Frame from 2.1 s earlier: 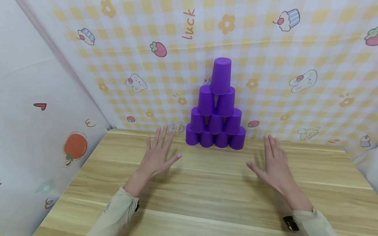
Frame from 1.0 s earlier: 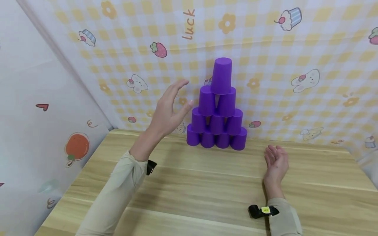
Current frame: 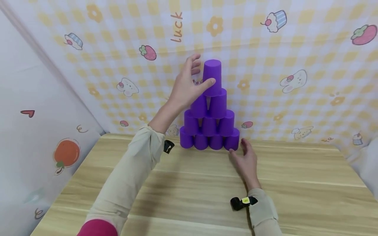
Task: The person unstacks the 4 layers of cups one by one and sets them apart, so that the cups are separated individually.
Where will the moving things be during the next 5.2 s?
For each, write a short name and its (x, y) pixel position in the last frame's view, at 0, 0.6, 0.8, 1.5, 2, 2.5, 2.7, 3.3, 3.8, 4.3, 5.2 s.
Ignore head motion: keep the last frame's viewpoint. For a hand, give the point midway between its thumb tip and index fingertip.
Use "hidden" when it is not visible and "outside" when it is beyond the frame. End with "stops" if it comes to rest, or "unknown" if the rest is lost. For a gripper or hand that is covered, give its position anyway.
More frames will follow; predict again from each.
purple plastic cup: (213, 77) (212, 77) (214, 77) (206, 67) (178, 68) (158, 84) (156, 93) (159, 119) (161, 128) (162, 135) (167, 135)
left hand: (206, 65) (215, 65) (216, 64) (206, 55) (176, 60) (154, 77) (151, 88) (155, 115) (157, 124) (158, 132) (163, 111)

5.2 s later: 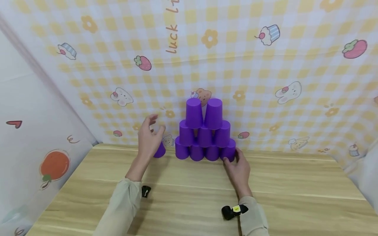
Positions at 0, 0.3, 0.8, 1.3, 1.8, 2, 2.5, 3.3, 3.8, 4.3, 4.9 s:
purple plastic cup: (194, 113) (194, 113) (194, 113) (193, 110) (182, 104) (178, 106) (160, 109) (139, 123) (138, 134) (145, 142) (146, 144)
left hand: (158, 120) (177, 106) (191, 105) (190, 102) (177, 97) (171, 98) (152, 102) (129, 117) (129, 129) (137, 138) (139, 142)

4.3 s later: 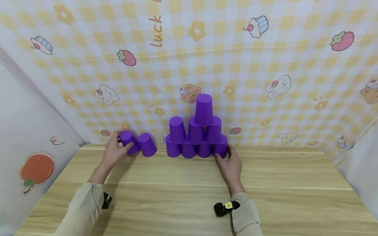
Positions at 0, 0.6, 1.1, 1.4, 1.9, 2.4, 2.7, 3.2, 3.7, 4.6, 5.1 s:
purple plastic cup: (204, 109) (204, 109) (204, 109) (204, 109) (204, 109) (204, 109) (204, 109) (204, 109) (202, 106) (160, 102) (138, 107)
left hand: (125, 138) (127, 141) (127, 143) (119, 137) (138, 115) (175, 107) (192, 100) (200, 100) (199, 98) (153, 96) (130, 100)

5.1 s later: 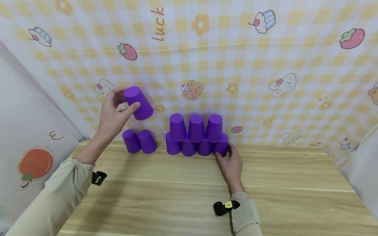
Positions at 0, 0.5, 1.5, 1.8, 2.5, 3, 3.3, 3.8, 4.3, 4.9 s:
purple plastic cup: (139, 103) (119, 111) (109, 131) (114, 136) (116, 140) stops
left hand: (130, 96) (109, 104) (99, 127) (106, 132) (109, 137) (111, 137) (106, 134) (125, 123) (166, 120) (173, 122)

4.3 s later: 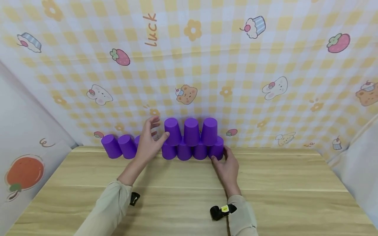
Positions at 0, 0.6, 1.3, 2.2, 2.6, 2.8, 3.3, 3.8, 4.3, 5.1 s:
purple plastic cup: (172, 132) (173, 131) (171, 130) (127, 131) (109, 131) (103, 132) (84, 133) (83, 139) (89, 143) (95, 146)
left hand: (161, 124) (167, 126) (165, 126) (119, 126) (99, 127) (92, 127) (73, 130) (72, 135) (79, 141) (86, 143)

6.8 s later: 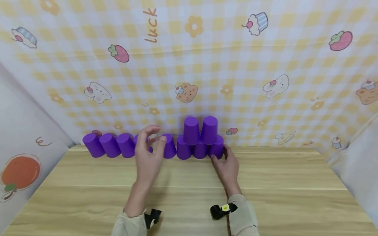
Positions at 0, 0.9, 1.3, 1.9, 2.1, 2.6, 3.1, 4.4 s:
purple plastic cup: (191, 131) (192, 131) (191, 130) (150, 126) (136, 127) (126, 132) (101, 143) (96, 157)
left hand: (159, 133) (187, 122) (187, 123) (143, 119) (127, 121) (118, 126) (93, 136) (85, 153)

